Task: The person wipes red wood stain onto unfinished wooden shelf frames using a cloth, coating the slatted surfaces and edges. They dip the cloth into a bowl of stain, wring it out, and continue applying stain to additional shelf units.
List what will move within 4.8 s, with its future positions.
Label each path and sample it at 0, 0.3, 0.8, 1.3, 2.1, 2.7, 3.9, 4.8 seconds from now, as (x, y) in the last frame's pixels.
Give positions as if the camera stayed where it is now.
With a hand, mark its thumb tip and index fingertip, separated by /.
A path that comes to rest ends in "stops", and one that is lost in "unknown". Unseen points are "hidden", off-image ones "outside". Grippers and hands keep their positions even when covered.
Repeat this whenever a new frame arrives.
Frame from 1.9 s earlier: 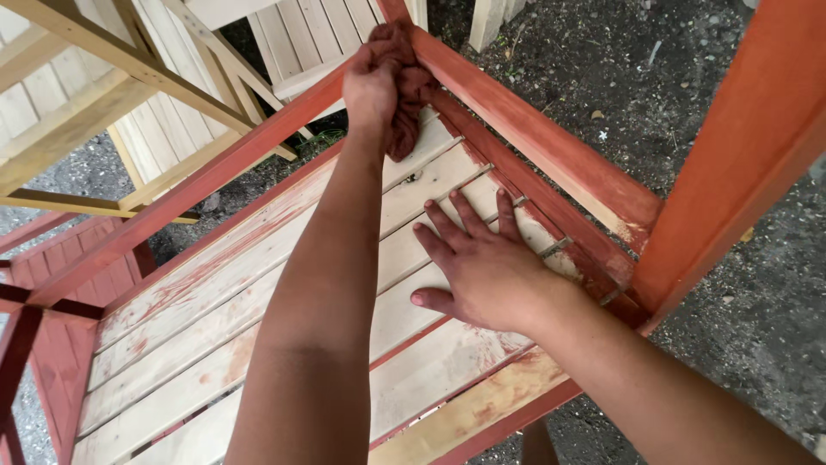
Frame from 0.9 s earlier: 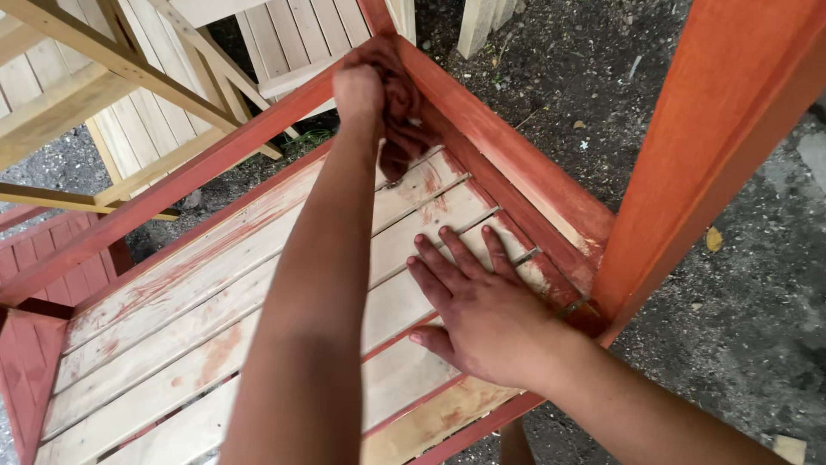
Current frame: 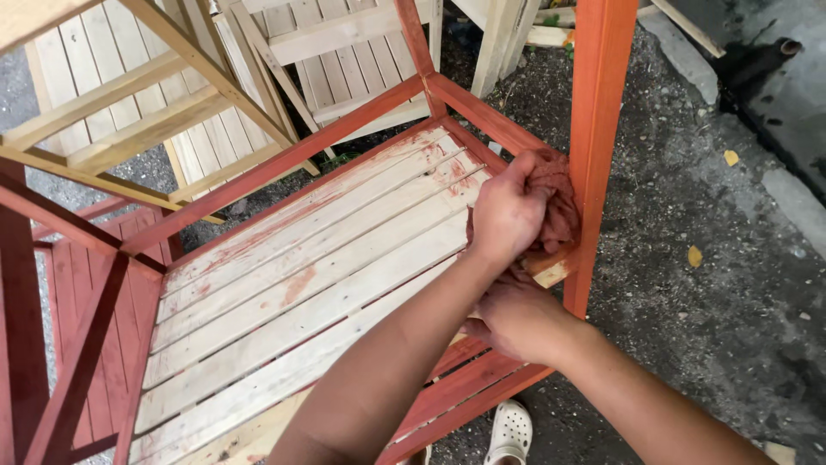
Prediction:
red-stained cloth: (552, 207) (507, 216) (539, 204) (526, 200) (552, 221) (507, 197) (487, 173) (452, 221)
left hand: (541, 189)/(540, 173) (511, 192)/(512, 176) (523, 160)/(520, 160) (498, 138)/(494, 140) (532, 180)/(521, 181) (481, 130)/(477, 133) (480, 134)/(476, 137) (439, 177)/(447, 180)
right hand: (465, 328)/(453, 290) (467, 327)/(460, 274) (472, 325)/(453, 282) (473, 320)/(454, 281) (466, 310)/(446, 266) (468, 337)/(449, 278) (471, 349)/(455, 286) (470, 307)/(448, 258)

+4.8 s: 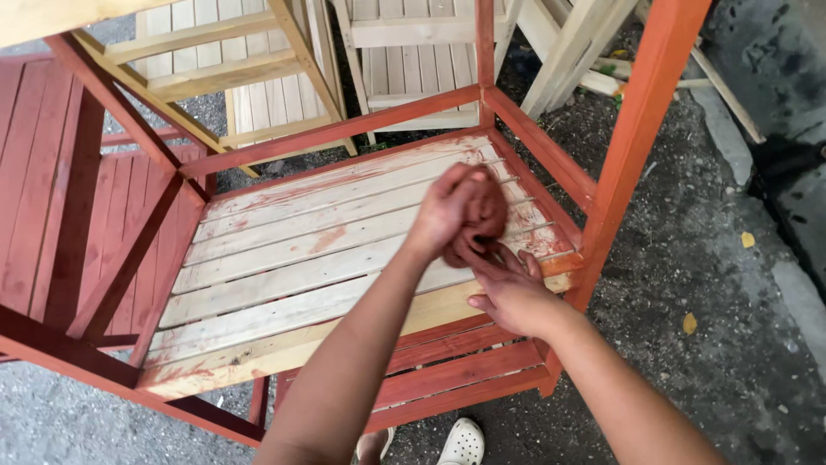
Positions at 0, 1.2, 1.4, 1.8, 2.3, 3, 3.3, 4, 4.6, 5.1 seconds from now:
red-stained cloth: (479, 220) (415, 195) (441, 149) (486, 154) (441, 151) (439, 152) (478, 143) (440, 148) (465, 137) (444, 157)
left hand: (478, 178)/(483, 183) (429, 170)/(420, 147) (453, 149)/(445, 120) (489, 166)/(503, 143) (499, 144)/(475, 124) (488, 119)/(472, 122) (485, 151)/(476, 117) (479, 142)/(493, 121) (455, 144)/(452, 118) (440, 145)/(455, 122)
right hand: (474, 302)/(465, 254) (501, 246)/(507, 230) (495, 255)/(506, 238) (489, 264)/(504, 242) (488, 263)/(503, 244) (491, 256)/(499, 247) (496, 259)/(502, 245) stops

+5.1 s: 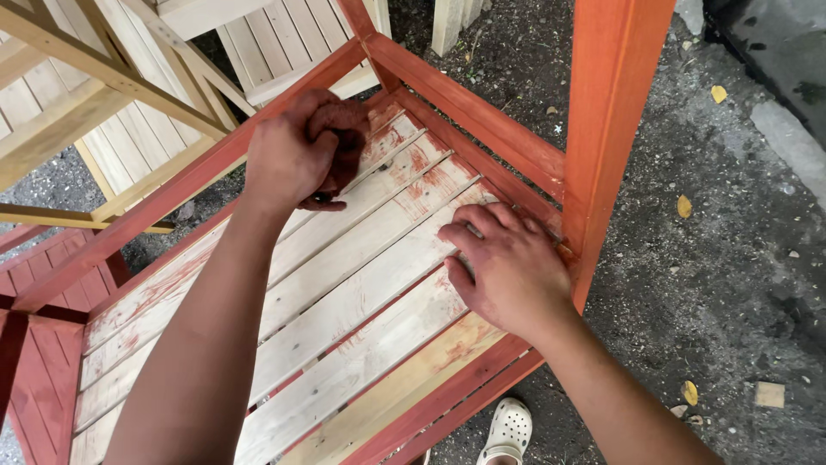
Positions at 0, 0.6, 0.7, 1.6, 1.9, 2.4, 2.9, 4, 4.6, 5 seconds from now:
red-stained cloth: (338, 149) (417, 186) (416, 169) (133, 301) (214, 244) (305, 232) (236, 385) outside outside outside
left hand: (326, 136)/(332, 95) (433, 220)/(424, 176) (418, 184)/(414, 148) (158, 300)/(146, 281) (233, 246)/(224, 238) (338, 232)/(332, 219) (287, 378)/(268, 351) outside outside outside
right hand: (451, 262)/(449, 236) (453, 264)/(453, 235) (454, 262)/(454, 232) (468, 250)/(465, 220) (467, 246)/(465, 216) (476, 229)/(471, 203) (450, 210)/(444, 183) outside outside outside

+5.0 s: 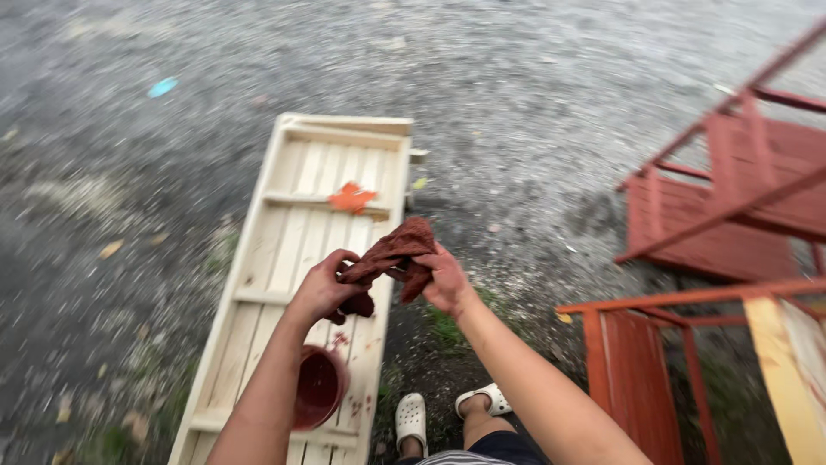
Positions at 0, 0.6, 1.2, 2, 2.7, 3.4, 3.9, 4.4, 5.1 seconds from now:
red-stained cloth: (394, 261) (288, 365) (329, 380) (330, 389) (337, 388) (332, 393) (318, 393) (321, 389) (314, 401)
left hand: (364, 288)/(357, 266) (302, 408)/(294, 370) (312, 388)/(305, 382) (324, 387)/(308, 384) (333, 368)/(327, 365) (325, 389)/(324, 391) (332, 400)/(331, 374) (318, 392)/(315, 387) (285, 379)/(273, 381)
right hand: (415, 256)/(404, 232) (300, 336)/(285, 340) (328, 389)/(324, 370) (357, 383)/(343, 382) (357, 369)/(341, 371) (361, 362)/(346, 365) (351, 367)/(334, 369) (334, 372)/(329, 379) (316, 377)/(301, 385)

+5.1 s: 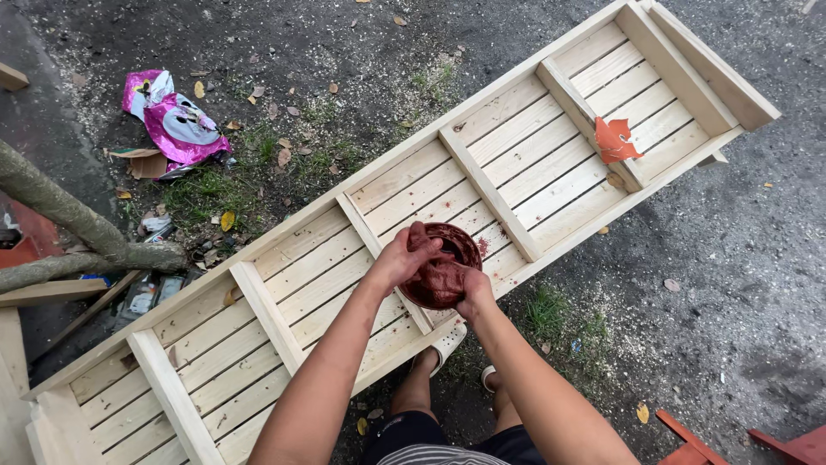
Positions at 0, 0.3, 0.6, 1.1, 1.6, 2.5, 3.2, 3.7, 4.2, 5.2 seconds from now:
left hand: (441, 244)/(423, 230) (461, 252)/(444, 245) (442, 235)/(451, 246) (443, 246)/(434, 244) (444, 245)/(441, 251) (436, 240)/(444, 247) (429, 246)/(430, 247) (430, 251)/(446, 252) (439, 248)/(456, 253) (439, 235)/(450, 240)
right hand: (452, 261)/(435, 254) (464, 260)/(449, 254) (460, 263)/(445, 256) (460, 245)/(439, 258) (445, 240)/(432, 247) (446, 253)/(451, 257) (444, 252)/(457, 259) (442, 258)/(457, 263) (430, 261)/(443, 259) (442, 250)/(450, 248)

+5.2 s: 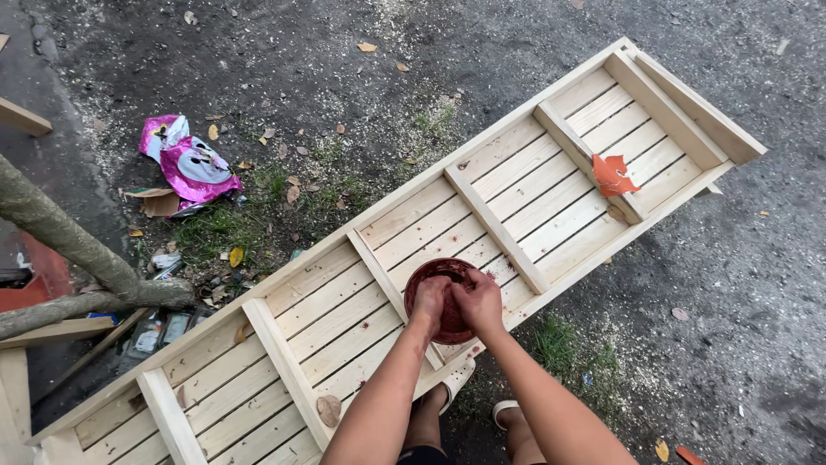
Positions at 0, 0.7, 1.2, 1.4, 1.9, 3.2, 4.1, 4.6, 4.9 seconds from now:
red-stained cloth: (452, 307) (465, 296) (710, 327) outside outside outside outside outside outside
left hand: (448, 266)/(459, 271) (437, 264)/(413, 281) (728, 299)/(733, 312) outside outside outside outside outside outside
right hand: (451, 281)/(459, 279) (491, 296)/(505, 286) (723, 336)/(742, 338) outside outside outside outside outside outside

